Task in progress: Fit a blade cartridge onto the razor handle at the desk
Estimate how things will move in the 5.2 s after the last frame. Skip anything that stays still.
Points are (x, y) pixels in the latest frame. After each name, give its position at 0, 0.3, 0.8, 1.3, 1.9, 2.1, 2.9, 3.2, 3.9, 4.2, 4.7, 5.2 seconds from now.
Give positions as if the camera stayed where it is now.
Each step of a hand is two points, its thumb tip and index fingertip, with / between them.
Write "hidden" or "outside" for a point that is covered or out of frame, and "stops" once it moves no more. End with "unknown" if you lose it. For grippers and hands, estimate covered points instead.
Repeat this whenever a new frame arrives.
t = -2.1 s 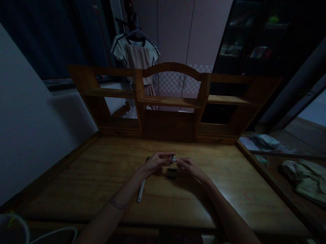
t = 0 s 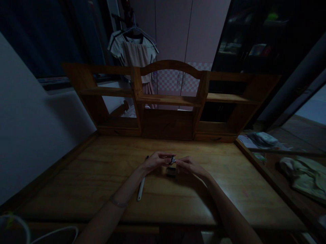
razor handle: (176, 161) (176, 162) (176, 162) (175, 161) (176, 160) (176, 160) (175, 159) (175, 160) (175, 159) (175, 159) (178, 158) (181, 155)
white long-handled brush: (142, 184) (142, 184) (142, 184) (142, 184) (142, 184) (142, 184) (142, 184) (142, 184) (142, 184) (142, 184) (142, 184) (145, 175)
dark blade cartridge: (172, 159) (172, 159) (173, 159) (172, 158) (172, 157) (171, 157) (172, 155) (172, 155) (172, 155) (172, 155) (173, 154) (175, 151)
left hand: (171, 161)/(174, 155) (172, 162)/(175, 155) (172, 162)/(174, 157) (171, 160)/(173, 155) (171, 159)/(173, 154) (171, 158)/(173, 154) (171, 157)/(173, 154) (171, 157)/(173, 154) (171, 156)/(173, 155) (170, 155)/(172, 153) (155, 147)/(157, 147) (146, 179)/(148, 169)
right hand: (178, 161)/(179, 171) (178, 162)/(178, 172) (177, 163)/(177, 172) (177, 161)/(179, 168) (178, 158)/(179, 164) (178, 158)/(180, 164) (177, 161)/(178, 164) (177, 161)/(178, 164) (177, 160)/(178, 164) (177, 161)/(178, 164) (179, 157)/(180, 162) (181, 157)/(181, 157)

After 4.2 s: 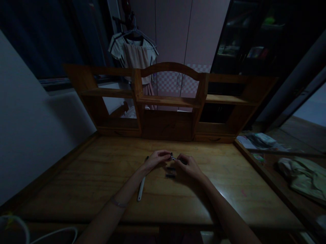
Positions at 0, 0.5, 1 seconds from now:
razor handle: (175, 159) (178, 158) (180, 155)
white long-handled brush: (142, 184) (142, 184) (145, 175)
left hand: (170, 155)/(172, 154) (155, 148)/(156, 148) (146, 179)/(148, 170)
right hand: (177, 161)/(178, 164) (179, 158)/(180, 163) (181, 157)/(181, 157)

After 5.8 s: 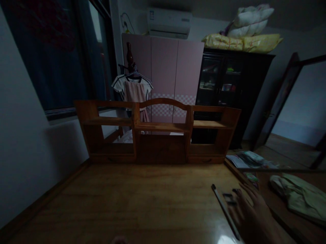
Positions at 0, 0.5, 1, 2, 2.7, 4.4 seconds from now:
razor handle: (238, 196) (236, 195) (235, 195) (231, 206) (227, 203) (188, 176)
white long-handled brush: (225, 211) (225, 211) (225, 211) (225, 211) (225, 211) (158, 220)
dark blade cartridge: (236, 190) (236, 190) (233, 190) (221, 198) (219, 198) (188, 173)
right hand: (236, 204)/(236, 193) (231, 205)/(225, 196) (234, 207)/(231, 195) (230, 210)/(225, 201) (229, 220)/(221, 202) (188, 182)/(184, 172)

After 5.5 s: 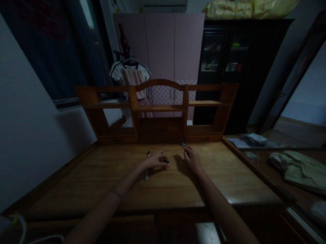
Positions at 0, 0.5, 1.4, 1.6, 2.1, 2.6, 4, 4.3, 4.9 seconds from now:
razor handle: (186, 150) (169, 149) (168, 152) (168, 153) (168, 153) (169, 153) (176, 149) (178, 148) (179, 147)
dark blade cartridge: (183, 144) (164, 143) (162, 149) (162, 150) (162, 151) (164, 152) (161, 151) (162, 154) (165, 161)
dark blade cartridge: (166, 161) (156, 157) stops
left hand: (168, 165)/(168, 159) (158, 144)/(161, 146) (161, 149)/(163, 151) (161, 149)/(164, 152) (161, 151)/(164, 152) (163, 153)/(165, 153) (160, 151)/(161, 151) (163, 159)/(164, 160) (163, 163)/(165, 158)
right hand: (186, 152)/(182, 146) (169, 149)/(167, 144) (166, 152)/(165, 153) (167, 153)/(166, 154) (168, 152)/(168, 156) (168, 153)/(168, 157) (175, 145)/(174, 150) (178, 144)/(177, 148) (179, 144)/(177, 148)

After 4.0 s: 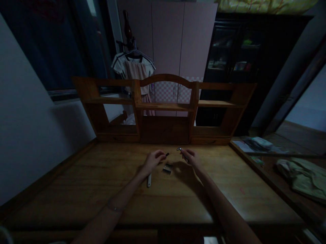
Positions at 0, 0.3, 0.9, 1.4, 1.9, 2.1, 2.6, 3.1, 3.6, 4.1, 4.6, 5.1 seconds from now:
razor handle: (183, 154) (186, 152) (188, 152) (177, 164) (174, 165) (177, 156) (179, 155) (181, 156) (180, 155) (178, 156) (180, 155) (180, 157)
white long-handled brush: (150, 175) (150, 175) (150, 175) (150, 175) (150, 158) (154, 145) (158, 145) (166, 150) (164, 148) stops
dark blade cartridge: (167, 155) (168, 158) (170, 166) (168, 168) (165, 170) stops
left hand: (166, 155)/(166, 155) (169, 165)/(169, 166) (168, 167)/(170, 162) (162, 161)/(158, 158) (152, 157)/(151, 158) (154, 149)/(154, 148) (157, 149)/(159, 148) (163, 154)/(167, 150) (162, 152)/(165, 148) stops
right hand: (184, 150)/(181, 154) (187, 149)/(184, 153) (188, 148)/(185, 152) (176, 164)/(176, 165) (171, 167)/(170, 167) (176, 159)/(174, 156) (178, 152)/(176, 152) (181, 150)/(175, 152) (181, 150)/(175, 152) (179, 150)/(174, 152) (181, 150)/(176, 152) (182, 151)/(177, 152)

